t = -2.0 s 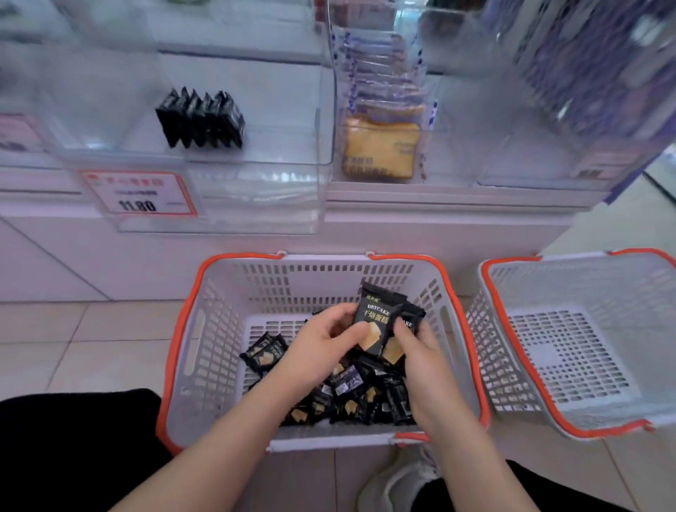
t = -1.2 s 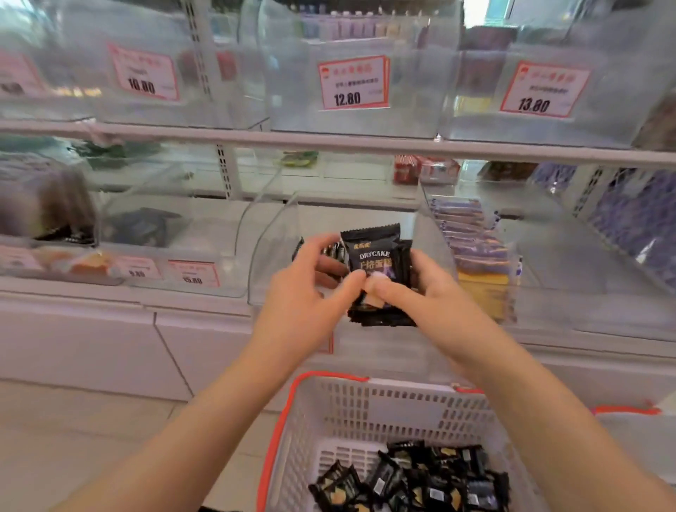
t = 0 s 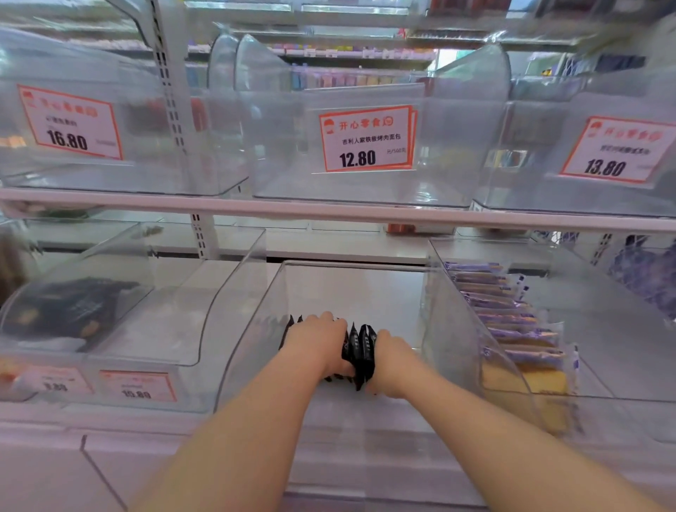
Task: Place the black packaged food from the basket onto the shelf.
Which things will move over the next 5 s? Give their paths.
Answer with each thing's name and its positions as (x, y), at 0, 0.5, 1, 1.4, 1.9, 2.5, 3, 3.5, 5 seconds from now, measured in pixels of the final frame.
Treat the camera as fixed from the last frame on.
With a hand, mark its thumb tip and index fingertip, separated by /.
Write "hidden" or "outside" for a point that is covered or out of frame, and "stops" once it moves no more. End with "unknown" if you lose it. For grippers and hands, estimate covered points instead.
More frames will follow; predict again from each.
left hand: (355, 367)/(338, 330) (330, 370)/(334, 343) (455, 463)/(437, 440) outside outside outside outside outside outside
right hand: (367, 384)/(377, 351) (374, 380)/(377, 371) outside outside outside outside outside outside outside

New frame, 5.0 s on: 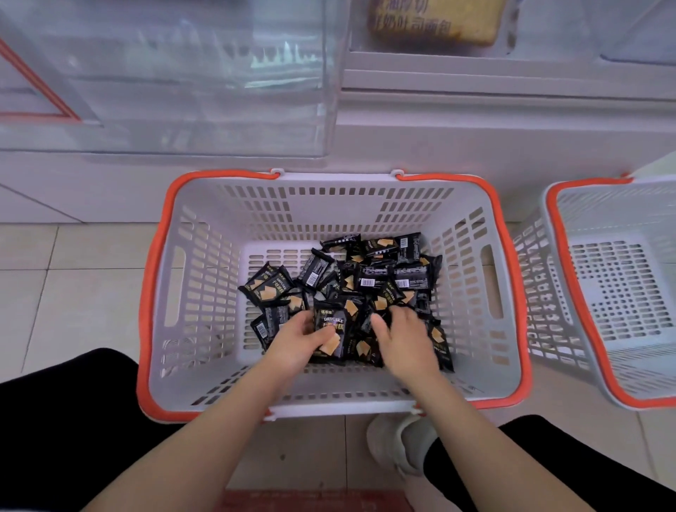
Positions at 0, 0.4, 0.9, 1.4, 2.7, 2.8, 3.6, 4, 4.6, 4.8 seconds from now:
bunch of black dry cake packets: (330, 331) (317, 334) (323, 330) (325, 323) (317, 307) (318, 304) hidden outside outside outside
left hand: (333, 324)/(327, 312) (317, 321)/(309, 313) (314, 314)/(325, 325) (321, 308)/(324, 311) (287, 310)/(318, 283) (286, 306)/(320, 278) outside outside outside outside
right hand: (374, 314)/(390, 304) (428, 343)/(428, 332) (336, 348)/(322, 330) (352, 323)/(355, 295) (335, 305)/(337, 289) (345, 289)/(335, 270) unknown

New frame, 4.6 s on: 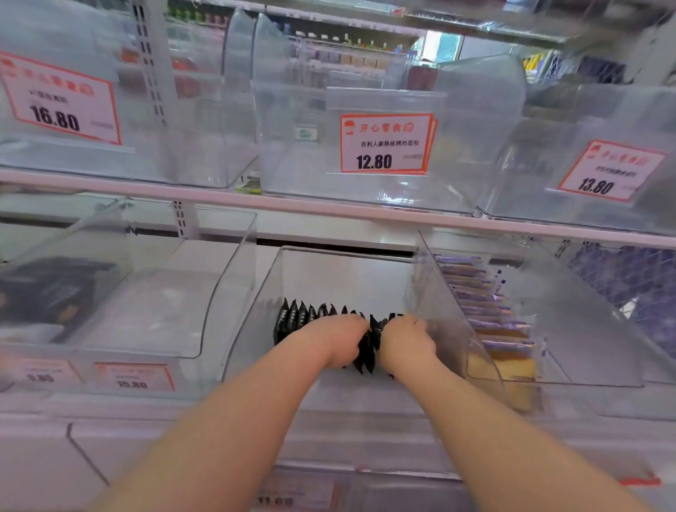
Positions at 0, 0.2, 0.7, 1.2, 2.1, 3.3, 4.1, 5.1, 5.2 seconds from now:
bunch of black dry cake packets: (378, 343) (379, 341) (372, 337) (396, 342) stops
left hand: (349, 340)/(360, 338) (354, 334)/(357, 326) (354, 338)/(352, 314) (415, 382)/(420, 370) outside outside outside outside outside
right hand: (389, 344)/(401, 319) (371, 370)/(397, 326) (388, 344)/(382, 319) (449, 365)/(436, 355) outside outside outside outside outside

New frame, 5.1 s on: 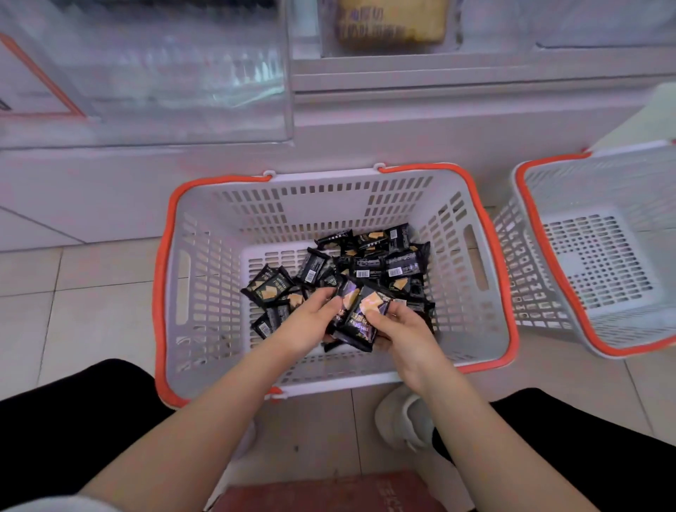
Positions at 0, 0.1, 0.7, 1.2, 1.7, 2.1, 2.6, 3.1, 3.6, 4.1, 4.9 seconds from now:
bunch of black dry cake packets: (357, 314) (358, 317) (341, 328) (388, 314) (394, 298) (378, 290) (324, 245) outside (111, 5) (33, 8) (53, 6)
left hand: (341, 294)/(339, 284) (347, 300)/(346, 290) (350, 338)/(339, 307) (330, 293)/(317, 280) (339, 298)/(336, 290) (366, 278)/(369, 272) (318, 209)/(311, 192) unknown
right hand: (362, 313)/(364, 304) (359, 315)/(362, 310) (344, 344)/(337, 305) (382, 318)/(393, 298) (385, 299)/(402, 279) (385, 290)/(392, 268) (332, 206)/(315, 186) outside outside/(101, 4) (18, 70)/outside outside

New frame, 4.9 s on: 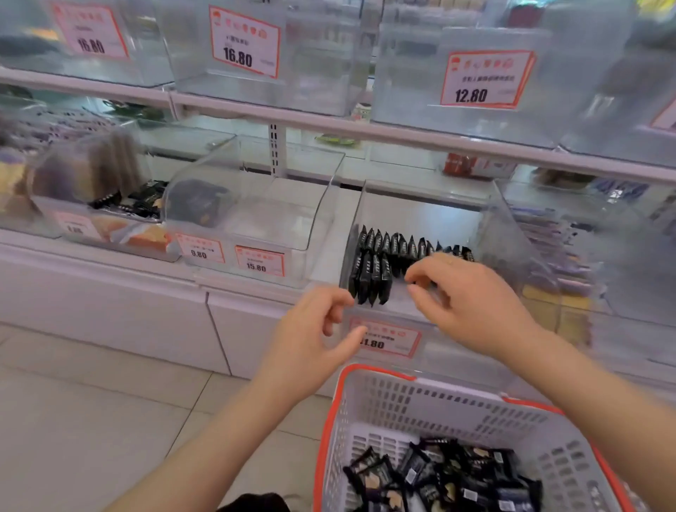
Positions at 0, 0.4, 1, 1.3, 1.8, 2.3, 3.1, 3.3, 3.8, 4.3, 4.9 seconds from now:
bunch of black dry cake packets: hidden hidden hidden hidden outside outside outside outside outside outside (411, 511)
left hand: (362, 330)/(359, 305) (417, 471)/(419, 452) outside (387, 506)/(376, 503) outside/(359, 507) outside outside outside outside outside/(437, 502) (412, 503)/(410, 511)
right hand: (406, 283)/(405, 282) (471, 473)/(471, 473) outside outside outside outside/(489, 511) outside outside outside outside outside/(503, 489)

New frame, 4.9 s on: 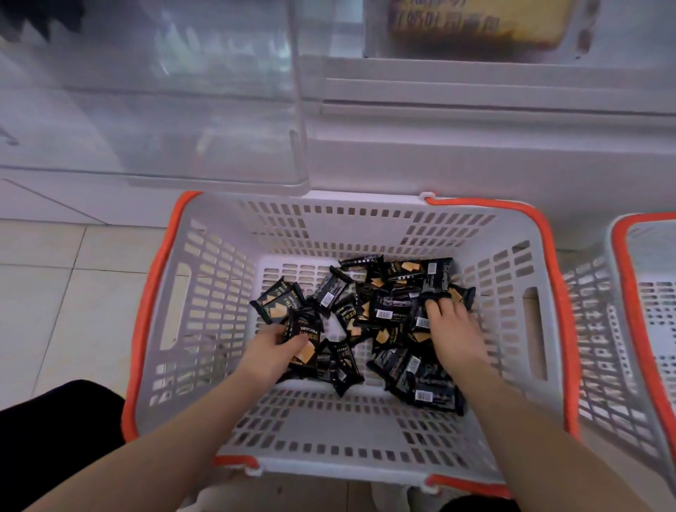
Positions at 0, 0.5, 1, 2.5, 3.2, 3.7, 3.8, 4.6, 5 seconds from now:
bunch of black dry cake packets: (303, 340) (355, 341) (353, 304) (227, 46) (211, 38) (198, 14) outside outside hidden
left hand: (305, 332)/(302, 340) (348, 346)/(347, 330) (290, 365)/(306, 340) outside outside outside outside (365, 349)/(359, 339) (375, 327)/(373, 321)
right hand: (444, 329)/(429, 299) (426, 343)/(399, 330) (345, 361)/(346, 327) outside outside outside outside (455, 343)/(462, 341) (430, 331)/(418, 316)

